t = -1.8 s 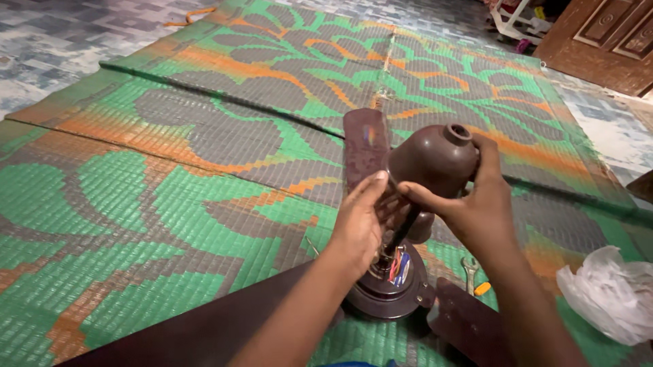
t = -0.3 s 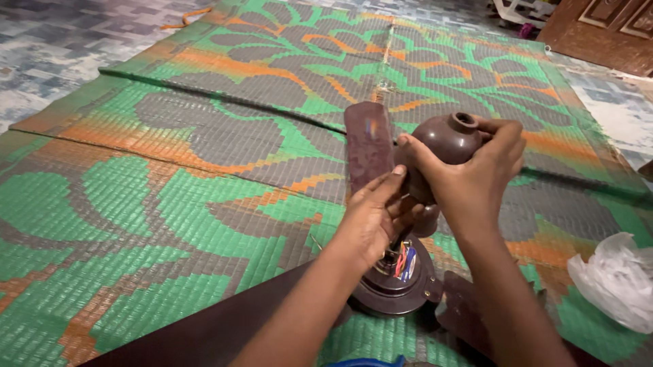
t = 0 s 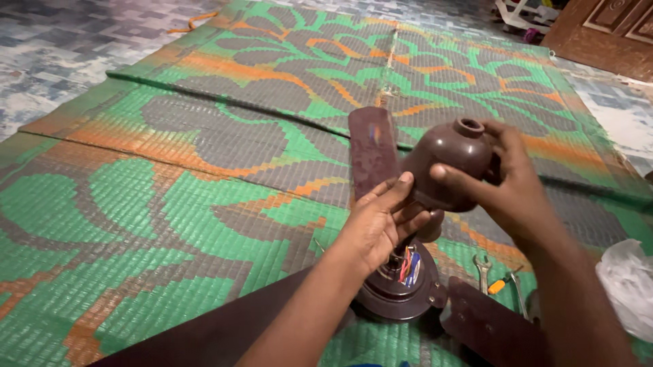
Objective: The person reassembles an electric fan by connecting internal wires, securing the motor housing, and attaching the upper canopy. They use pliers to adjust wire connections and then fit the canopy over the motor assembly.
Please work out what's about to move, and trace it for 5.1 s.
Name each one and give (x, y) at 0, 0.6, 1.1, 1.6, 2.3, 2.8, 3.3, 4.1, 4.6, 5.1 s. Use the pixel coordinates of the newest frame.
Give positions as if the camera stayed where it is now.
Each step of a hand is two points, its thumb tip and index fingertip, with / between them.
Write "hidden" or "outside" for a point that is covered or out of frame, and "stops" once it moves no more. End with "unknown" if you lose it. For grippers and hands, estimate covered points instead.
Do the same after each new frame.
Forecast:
brown bell-shaped fan canopy: (447, 165) (446, 162) (454, 166) (453, 168) (578, 157) (540, 186) (537, 183) (540, 184) (539, 181) (557, 166)
red and yellow wires: hidden hidden (436, 159) (409, 204) (429, 161) (434, 144) (448, 132) (436, 160) (460, 139) (467, 115)
left hand: (403, 179)/(410, 181) (401, 187)/(404, 177) (405, 180)/(400, 169) (399, 176)/(400, 164) (396, 175)/(403, 157) (416, 166)/(411, 126) (460, 141)/(445, 96) (457, 171)/(457, 149) (469, 155)/(479, 139) (477, 135)/(480, 121)
right hand: (438, 176)/(475, 124) (406, 170)/(481, 135) (436, 174)/(490, 133) (428, 178)/(485, 133) (603, 154)/(622, 138) (548, 183)/(589, 154) (538, 180)/(592, 150) (545, 182)/(590, 152) (542, 181)/(587, 151) (550, 169)/(612, 124)

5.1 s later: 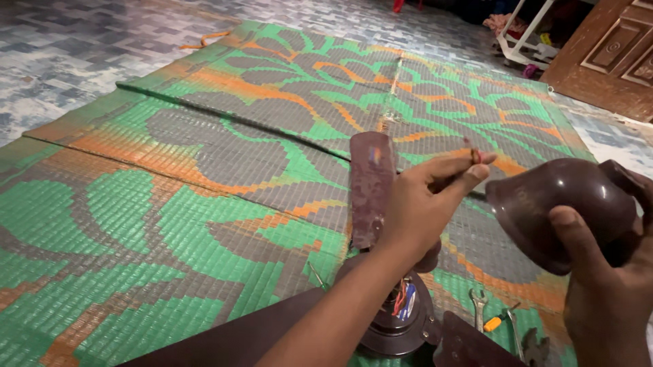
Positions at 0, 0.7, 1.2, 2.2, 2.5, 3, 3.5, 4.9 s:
brown bell-shaped fan canopy: (563, 211) (579, 144) (494, 155) (463, 169) (467, 171) (475, 183) (484, 191) (485, 190)
red and yellow wires: (474, 154) (492, 134) hidden hidden hidden hidden hidden hidden
left hand: (484, 174)/(486, 160) (492, 166)/(488, 146) (467, 191)/(464, 168) (474, 201)/(469, 193) (485, 198)/(465, 176) (463, 207)/(459, 174) (478, 200)/(442, 174) (470, 193)/(451, 174)
right hand: (557, 214)/(618, 174) (570, 182)/(588, 155) (472, 158)/(535, 111) (444, 176)/(504, 122) (452, 182)/(497, 124) (460, 193)/(508, 138) (466, 204)/(529, 151) (470, 201)/(526, 148)

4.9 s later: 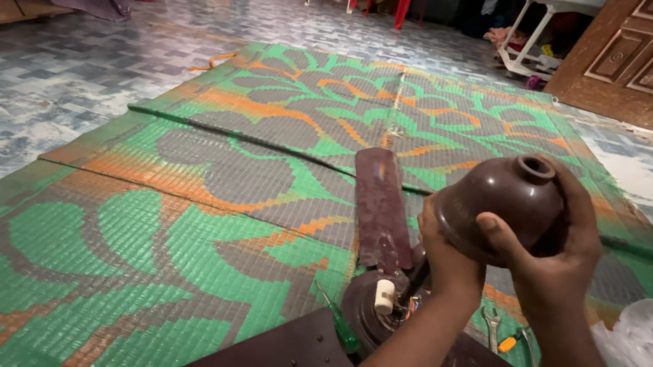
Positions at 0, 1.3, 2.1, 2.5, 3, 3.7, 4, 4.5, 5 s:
brown bell-shaped fan canopy: (498, 208) (474, 218) (482, 211) (470, 226) (469, 219) (469, 214) (488, 217) (517, 220) (583, 200)
left hand: (482, 209)/(461, 190) (492, 223)/(482, 198) (406, 199)/(417, 204) (396, 220)/(411, 218) (445, 222)/(446, 185) (440, 242)/(449, 197) (424, 245)/(447, 200) (450, 236)/(463, 199) (490, 216)/(489, 205)
right hand: (482, 220)/(539, 165) (458, 233)/(501, 173) (477, 233)/(523, 177) (452, 246)/(493, 184) (445, 247)/(488, 185) (451, 254)/(496, 191) (467, 263)/(531, 198) (487, 270)/(583, 188) (573, 230)/(628, 167)

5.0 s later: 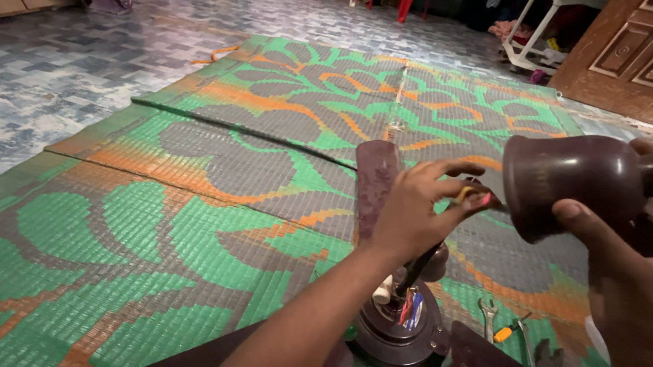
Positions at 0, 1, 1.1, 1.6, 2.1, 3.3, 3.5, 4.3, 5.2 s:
brown bell-shaped fan canopy: (571, 186) (582, 161) (565, 153) (469, 177) (453, 205) (461, 213) (465, 216) (459, 206) (470, 209)
red and yellow wires: (473, 196) hidden hidden hidden hidden (488, 155) (490, 156) (473, 151) (467, 160)
left hand: (483, 204)/(483, 193) (498, 168)/(505, 167) (491, 164)/(498, 163) (468, 169)/(476, 166) (398, 196)/(408, 185) (487, 163)/(493, 151) (490, 164)/(496, 151) (477, 151)/(481, 148) (468, 155)/(472, 156)
right hand: (561, 215)/(615, 154) (557, 191)/(571, 145) (535, 189)/(586, 120) (457, 201)/(499, 132) (440, 230)/(467, 161) (441, 223)/(457, 181) (445, 223)/(464, 177) (438, 198)/(473, 177) (458, 226)/(483, 163)

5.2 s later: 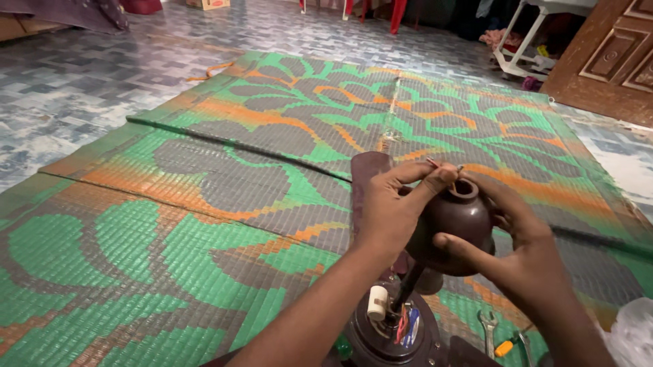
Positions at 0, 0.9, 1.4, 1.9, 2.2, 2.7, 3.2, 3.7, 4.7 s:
brown bell-shaped fan canopy: (454, 226) (452, 224) (445, 229) (399, 320) (397, 313) (404, 297) (409, 285) (404, 302) (400, 303)
brown bell-shaped fan canopy: (430, 282) (430, 282) (430, 282) (430, 282) (430, 282) (430, 282) (430, 282) (430, 282) (457, 238)
red and yellow wires: (450, 175) (450, 177) (447, 179) (460, 172) (460, 172) (455, 192) stops
left hand: (447, 172)/(453, 172) (446, 177)/(452, 175) (445, 176)/(449, 176) (461, 174)/(469, 165) (468, 187)/(472, 179) (387, 294)/(386, 269) (395, 308)/(381, 256) (405, 332)/(379, 265) (405, 336)/(372, 268)
right hand: (443, 244)/(465, 179) (440, 246)/(465, 185) (429, 247)/(460, 193) (393, 323)/(416, 279) (387, 318)/(415, 273) (397, 314)/(414, 262) (402, 304)/(429, 250) (450, 266)/(460, 249) (461, 250)/(503, 241)

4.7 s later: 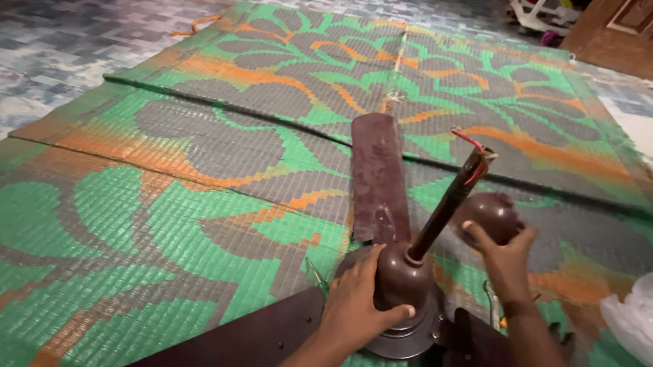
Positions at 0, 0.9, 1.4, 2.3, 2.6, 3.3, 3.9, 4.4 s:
brown bell-shaped fan canopy: (403, 280) (410, 270) (404, 281) (400, 314) (397, 343) stops
brown bell-shaped fan canopy: (486, 220) (557, 110) (610, 159) (513, 230) outside (607, 91) outside hidden
red and yellow wires: (479, 155) (479, 155) (479, 155) (479, 155) (479, 155) (479, 155) (493, 159) (501, 162)
left hand: (409, 315)/(375, 245) (422, 304)/(382, 238) (428, 281)/(373, 224) (408, 188)/(483, 188) (423, 193)/(487, 186) (438, 241)/(433, 221) (486, 173)/(489, 163) (499, 160)/(491, 177)
right hand: (469, 225)/(514, 216) (529, 168)/(577, 89) (510, 207)/(627, 98) (567, 275)/outside (633, 207)/(637, 103) (557, 124)/(590, 105) (581, 122)/(609, 106) (573, 119)/(604, 127)

